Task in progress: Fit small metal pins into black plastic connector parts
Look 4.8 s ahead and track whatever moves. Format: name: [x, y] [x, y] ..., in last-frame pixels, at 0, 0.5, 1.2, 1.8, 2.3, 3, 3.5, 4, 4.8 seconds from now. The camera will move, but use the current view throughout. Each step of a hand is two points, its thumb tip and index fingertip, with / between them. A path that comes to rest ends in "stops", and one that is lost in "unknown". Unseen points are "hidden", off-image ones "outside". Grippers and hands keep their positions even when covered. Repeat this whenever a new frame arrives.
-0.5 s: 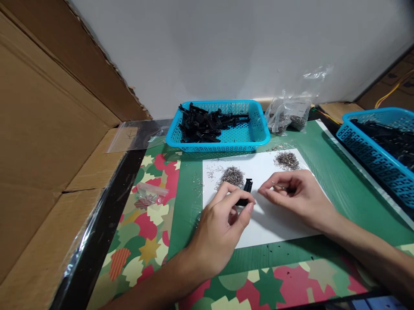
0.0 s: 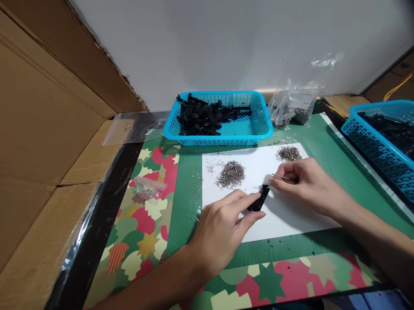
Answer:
thin metal rod tool: [282, 177] [284, 183] [278, 192] [276, 190] [295, 166] [280, 170] [273, 169] stops
left hand: [261, 212]/[262, 196] [270, 223]/[266, 205] [274, 226]/[268, 215] [271, 224]/[269, 217] [264, 217]/[262, 200] [255, 209]/[264, 203] [255, 211]/[266, 205] [251, 213]/[264, 211] [257, 209]/[264, 205]
right hand: [267, 181]/[278, 193] [267, 186]/[279, 199] [268, 194]/[270, 199] [264, 192]/[267, 200] [293, 148]/[274, 169] [272, 176]/[266, 183] [264, 176]/[265, 182] [262, 179]/[262, 186] [263, 177]/[265, 185]

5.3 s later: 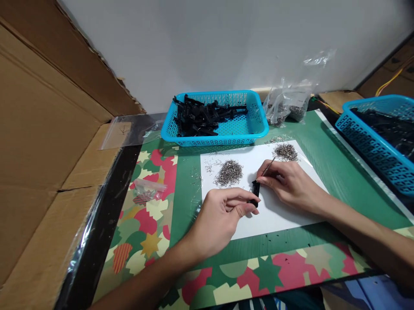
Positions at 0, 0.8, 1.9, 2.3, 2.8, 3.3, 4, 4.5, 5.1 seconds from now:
black plastic connector: [255, 194] [266, 162] hidden hidden hidden hidden hidden hidden hidden
black plastic connector: hidden hidden hidden [222, 105] [239, 181] [243, 169] [248, 179] [248, 179] [251, 181]
thin metal rod tool: [267, 168] [283, 145] hidden hidden [262, 203] [300, 155] [292, 164] [290, 167] [272, 196]
left hand: [254, 204]/[261, 203] [247, 187]/[235, 160] [241, 205]/[245, 212] [239, 197]/[246, 200] [240, 183]/[239, 174] [244, 184]/[242, 190] [248, 188]/[246, 193] [249, 190]/[247, 195] [265, 206]/[264, 207]
right hand: [258, 178]/[260, 184] [283, 145]/[272, 153] [227, 109]/[227, 97] [228, 107]/[229, 95] [248, 182]/[245, 183] [291, 157]/[298, 159] [301, 165]/[296, 165] [294, 167]/[293, 169] [261, 210]/[259, 203]

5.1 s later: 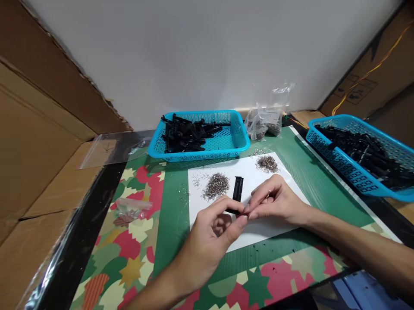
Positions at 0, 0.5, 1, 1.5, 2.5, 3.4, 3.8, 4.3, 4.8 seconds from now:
black plastic connector: [237, 194] [235, 194] [233, 191] [231, 191] [240, 204] [244, 209] stops
thin metal rod tool: [256, 207] [256, 207] [261, 202] [258, 196] [262, 178] [253, 192] [259, 190] [274, 166] [257, 191]
left hand: [250, 217]/[249, 218] [245, 210]/[243, 219] [244, 212]/[244, 215] [240, 209]/[241, 215] [244, 214]/[250, 216] [244, 216]/[250, 223] [245, 213]/[248, 221] [244, 214]/[247, 222] [248, 220]/[250, 227]
right hand: [246, 221]/[245, 214] [246, 215]/[242, 210] [247, 211]/[245, 211] [244, 209]/[244, 213] [257, 196]/[264, 200] [256, 202]/[259, 210] [250, 196]/[256, 206] [262, 167]/[257, 184] [248, 195]/[257, 204]

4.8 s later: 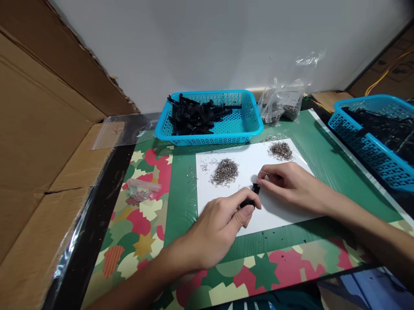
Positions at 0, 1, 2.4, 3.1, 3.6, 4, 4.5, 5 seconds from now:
thin metal rod tool: [267, 177] [265, 181] [264, 176] [265, 179] [264, 180] [263, 182] [265, 181] [263, 186]
left hand: [257, 206]/[258, 213] [254, 202]/[257, 207] [257, 204]/[258, 211] [257, 205]/[258, 211] [258, 207]/[259, 213] [256, 206]/[258, 209] [255, 201]/[260, 204] [257, 208]/[259, 215]
right hand: [257, 181]/[266, 191] [261, 186]/[264, 193] [255, 181]/[257, 186] [258, 181]/[256, 189] [258, 184]/[256, 188] [262, 186]/[260, 187] [259, 182]/[251, 183] [258, 186]/[251, 189]

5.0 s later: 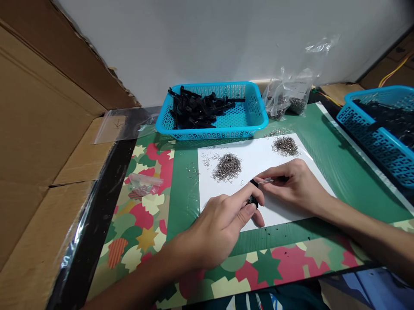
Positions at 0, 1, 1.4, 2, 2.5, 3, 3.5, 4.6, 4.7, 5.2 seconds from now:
black plastic connector: [253, 193] [258, 195] [256, 196] [258, 194] [258, 193] [257, 191] [256, 190] [258, 189] [256, 185] [254, 194]
thin metal rod tool: [266, 182] [266, 184] [264, 182] [267, 184] [285, 157] [276, 161] [273, 163] [277, 152] [281, 148] [279, 151]
left hand: [260, 204]/[262, 211] [261, 209]/[264, 216] [259, 207]/[264, 215] [258, 209]/[263, 217] [257, 207]/[262, 215] [257, 201]/[263, 209] [256, 198]/[262, 205] [263, 196]/[263, 198] [263, 197]/[267, 197] [252, 195]/[268, 188]
right hand: [261, 182]/[253, 185] [268, 187]/[265, 192] [265, 185]/[262, 192] [268, 187]/[261, 189] [280, 152]/[264, 164] [266, 171]/[267, 174] [266, 172]/[267, 176] [264, 167]/[271, 169] [268, 159]/[272, 160] [266, 164]/[271, 166]

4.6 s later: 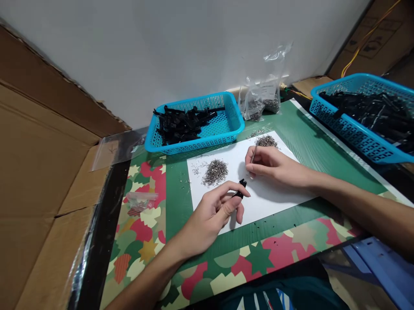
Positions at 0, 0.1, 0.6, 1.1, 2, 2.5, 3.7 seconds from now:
black plastic connector: [240, 189] [237, 187] [236, 195] [239, 199] [239, 186] [240, 190] [264, 228]
thin metal rod tool: [254, 154] [256, 149] [255, 153] [260, 144] [267, 162] [269, 162] hidden
left hand: [243, 195]/[247, 197] [243, 197]/[250, 195] [232, 196]/[250, 187] [236, 197]/[251, 194] [225, 184]/[229, 191] [225, 185]/[231, 193] [272, 256]/[274, 254]
right hand: [244, 169]/[251, 170] [245, 161]/[252, 161] [244, 167]/[251, 167] [251, 148]/[258, 157] [253, 184]/[245, 175] [256, 190]/[251, 184] [232, 182]/[231, 180]

